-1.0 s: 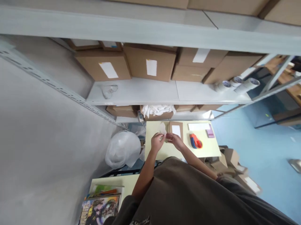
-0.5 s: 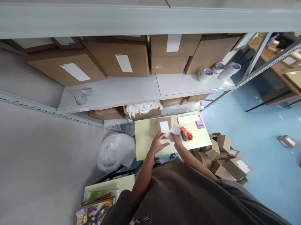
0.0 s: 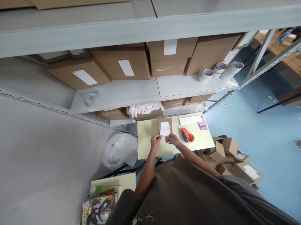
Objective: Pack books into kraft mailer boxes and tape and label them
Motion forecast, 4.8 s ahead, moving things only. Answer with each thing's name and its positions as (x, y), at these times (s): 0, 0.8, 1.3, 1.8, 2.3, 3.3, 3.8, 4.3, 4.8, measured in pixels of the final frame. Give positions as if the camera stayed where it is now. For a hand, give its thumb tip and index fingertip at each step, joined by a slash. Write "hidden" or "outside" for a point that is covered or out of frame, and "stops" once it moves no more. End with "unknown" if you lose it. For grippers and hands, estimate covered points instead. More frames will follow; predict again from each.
small kraft mailer box: (165, 127) (165, 127) (165, 127) (163, 130) (152, 130) (246, 158) (268, 162) hidden hidden
white shipping label: (165, 132) (165, 133) (165, 128) (163, 130) (154, 130) (246, 158) (264, 161) hidden hidden
left hand: (162, 136)/(162, 138) (163, 132)/(159, 130) (168, 134)/(164, 126) (166, 135)/(161, 126) (155, 138)/(151, 131) (238, 162)/(233, 149) (260, 159)/(255, 150) (231, 140)/(228, 134) (184, 126)/(182, 121)
right hand: (164, 137)/(166, 137) (166, 133)/(169, 129) (170, 137)/(169, 134) (174, 137)/(174, 133) unknown

